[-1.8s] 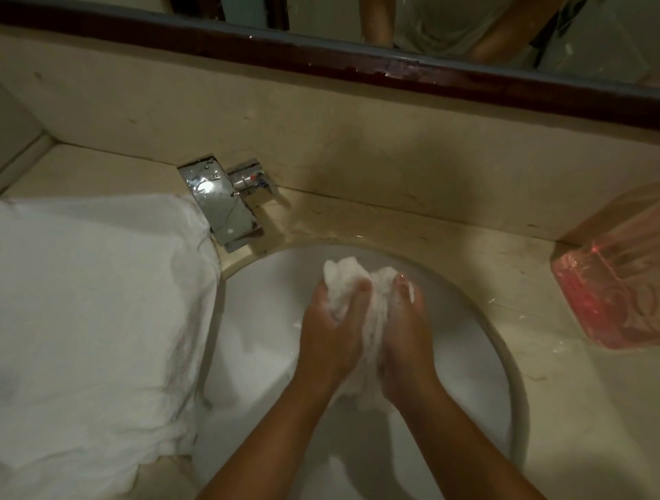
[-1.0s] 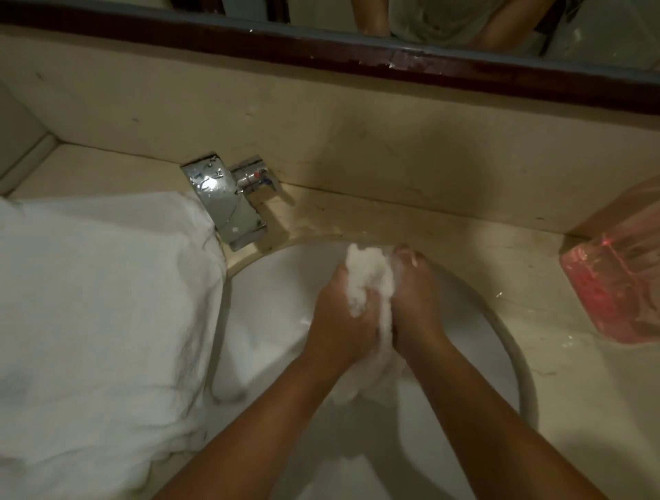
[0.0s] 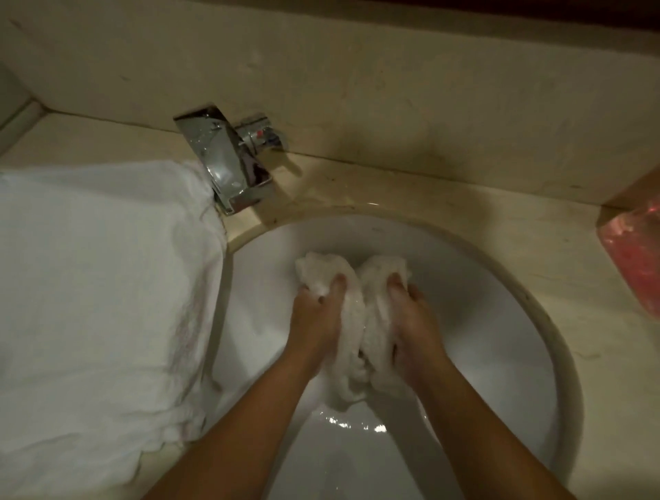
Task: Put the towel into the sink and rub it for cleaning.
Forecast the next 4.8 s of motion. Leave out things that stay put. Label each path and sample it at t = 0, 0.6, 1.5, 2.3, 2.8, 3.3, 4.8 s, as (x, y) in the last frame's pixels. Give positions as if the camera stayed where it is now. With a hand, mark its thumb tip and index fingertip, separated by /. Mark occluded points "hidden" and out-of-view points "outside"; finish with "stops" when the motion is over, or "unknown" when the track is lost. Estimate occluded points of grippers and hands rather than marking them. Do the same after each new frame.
white towel: (359, 320) (373, 309) (374, 329) (377, 317) (363, 289) (373, 310) (356, 291)
left hand: (340, 271)/(341, 282) (371, 242)/(372, 262) (366, 250)/(374, 281) (325, 267)/(330, 269) (351, 238)/(367, 266) (361, 257)/(369, 276) (340, 256)/(349, 277)
right hand: (389, 277)/(376, 281) (402, 246)/(389, 246) (397, 276)/(378, 277) (434, 278)/(425, 285) (378, 267)/(367, 265) (384, 272)/(371, 269) (378, 263)/(369, 269)

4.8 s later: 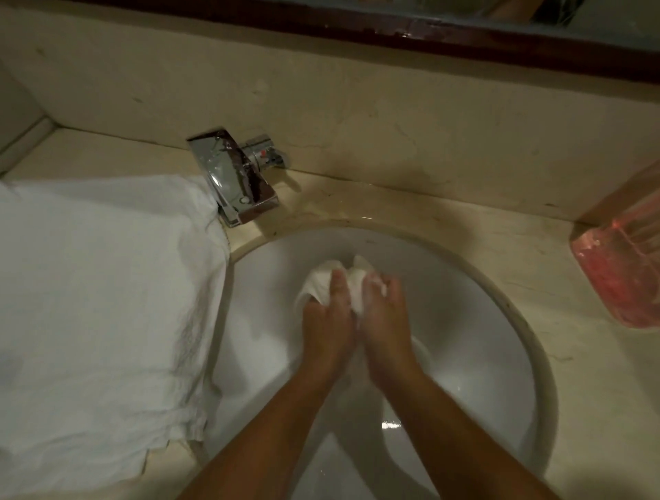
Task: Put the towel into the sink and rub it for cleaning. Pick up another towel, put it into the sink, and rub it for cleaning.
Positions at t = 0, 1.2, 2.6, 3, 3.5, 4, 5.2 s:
white towel: (351, 299) (345, 359) (388, 298) (367, 309) (425, 275) outside outside
left hand: (337, 266)/(344, 286) (352, 268)/(345, 293) (395, 237)/(396, 268) (338, 204)/(352, 257) (462, 75)/(412, 78) unknown
right hand: (372, 273)/(363, 278) (343, 287)/(362, 307) (423, 221)/(403, 233) (385, 277)/(399, 280) (628, 182)/outside unknown

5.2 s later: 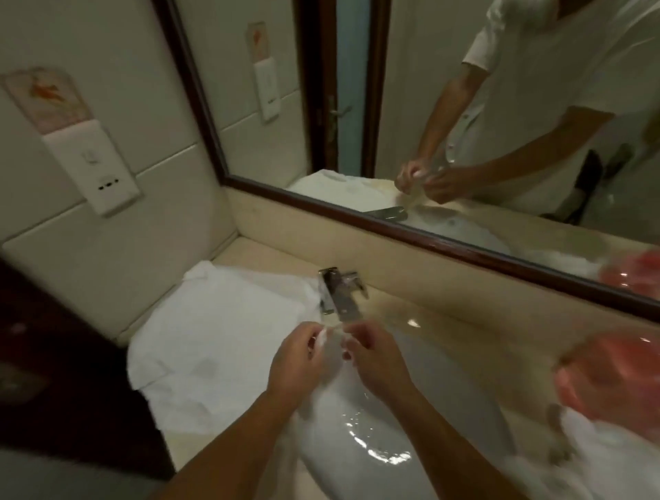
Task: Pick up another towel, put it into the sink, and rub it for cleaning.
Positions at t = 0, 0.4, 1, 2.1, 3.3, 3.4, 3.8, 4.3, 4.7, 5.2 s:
white towel: (222, 345) (222, 345) (240, 339) (443, 348) (623, 418) (625, 419) (630, 423) (593, 433) (456, 405) (406, 424)
left hand: (323, 330)/(329, 336) (234, 297)/(236, 299) (255, 281)/(239, 270) (457, 276)/(419, 272) (629, 312)/(591, 319) (631, 310)/(595, 319) (631, 308)/(596, 319) (607, 298)/(545, 313) (466, 280)/(435, 296) (400, 350)/(382, 351)
right hand: (343, 338)/(342, 337) (264, 301)/(264, 292) (283, 281)/(290, 284) (529, 314)/(524, 332) outside outside outside outside (547, 329)/(544, 354) (428, 368)/(435, 385)

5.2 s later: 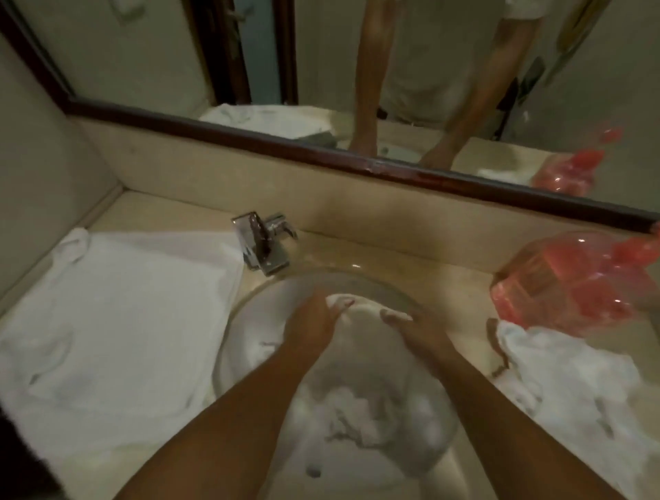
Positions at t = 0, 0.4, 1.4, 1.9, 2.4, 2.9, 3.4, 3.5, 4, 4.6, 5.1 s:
white towel: (361, 371) (341, 373) (321, 353) (327, 353) (329, 352) (326, 357) (327, 357) (320, 354) (327, 350) (329, 358) (325, 355)
left hand: (346, 297)/(327, 302) (341, 329)/(316, 323) (348, 298)/(347, 303) (354, 295)/(355, 302) (351, 290)/(349, 293) (348, 295)/(347, 298) (352, 297)/(351, 299) (354, 289)/(354, 313) (369, 300)/(364, 308) (376, 306)/(377, 319) (366, 300)/(352, 319)
right hand: (378, 311)/(387, 326) (352, 343)/(377, 330) (368, 299)/(361, 300) (376, 295)/(367, 297) (360, 293)/(356, 293) (355, 297)/(348, 300) (366, 297)/(356, 298) (372, 296)/(361, 296) (388, 303)/(381, 303) (386, 311)/(376, 311) (372, 313)/(361, 315)

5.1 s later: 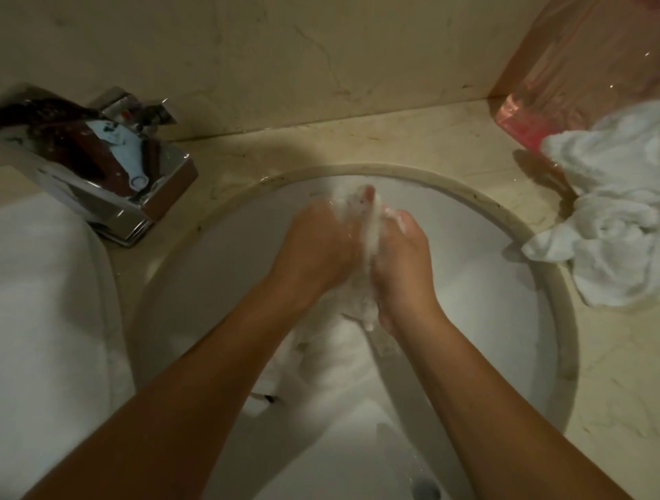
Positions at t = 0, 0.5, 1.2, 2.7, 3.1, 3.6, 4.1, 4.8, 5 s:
white towel: (340, 314) (327, 310) (330, 315) (361, 306) (349, 286) (354, 271) (349, 277) (354, 297) (354, 291)
left hand: (365, 195)/(361, 234) (352, 172)/(349, 213) (352, 220)/(341, 231) (335, 245)/(328, 294) (303, 244)/(301, 259) (331, 225)/(348, 234) (299, 203)/(316, 230) (298, 220)/(330, 257) (342, 268)/(329, 294)
right hand: (377, 216)/(361, 227) (369, 195)/(353, 216) (358, 225)/(338, 240) (364, 253)/(362, 276) (376, 223)/(363, 230) (361, 216)/(352, 222) (354, 221)/(337, 248) (365, 232)/(354, 257) (367, 267)/(364, 279)

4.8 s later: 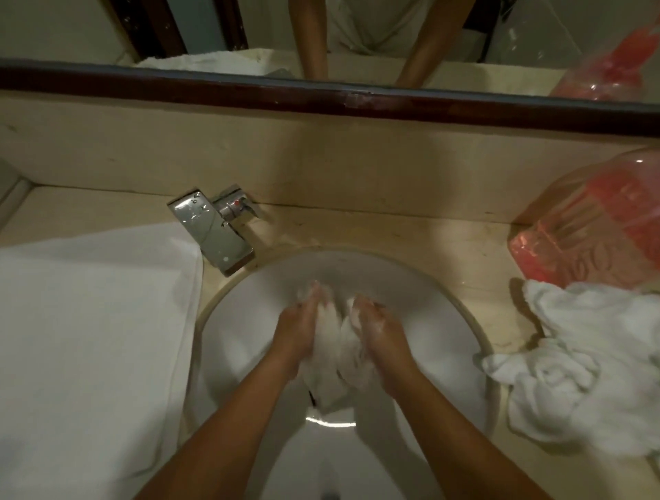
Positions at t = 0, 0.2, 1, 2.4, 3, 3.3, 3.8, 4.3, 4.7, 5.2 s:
white towel: (337, 345) (345, 340) (339, 339) (334, 322) (335, 335) (342, 325) (341, 347) (339, 366) (347, 345) (342, 336)
left hand: (316, 282)/(332, 311) (340, 321)/(328, 335) (326, 302)/(333, 311) (332, 300)/(303, 310) (305, 310)/(300, 310) (333, 305)/(342, 315) (331, 324)/(332, 352) (341, 288)/(330, 310) (362, 277)/(349, 298) (337, 247)/(344, 264)
right hand: (362, 303)/(351, 317) (359, 326)/(358, 333) (352, 299)/(355, 295) (336, 312)/(347, 303) (375, 308)/(373, 309) (361, 305)/(351, 305) (359, 343)/(353, 352) (346, 298)/(347, 319) (360, 294)/(352, 291) (366, 266)/(338, 275)

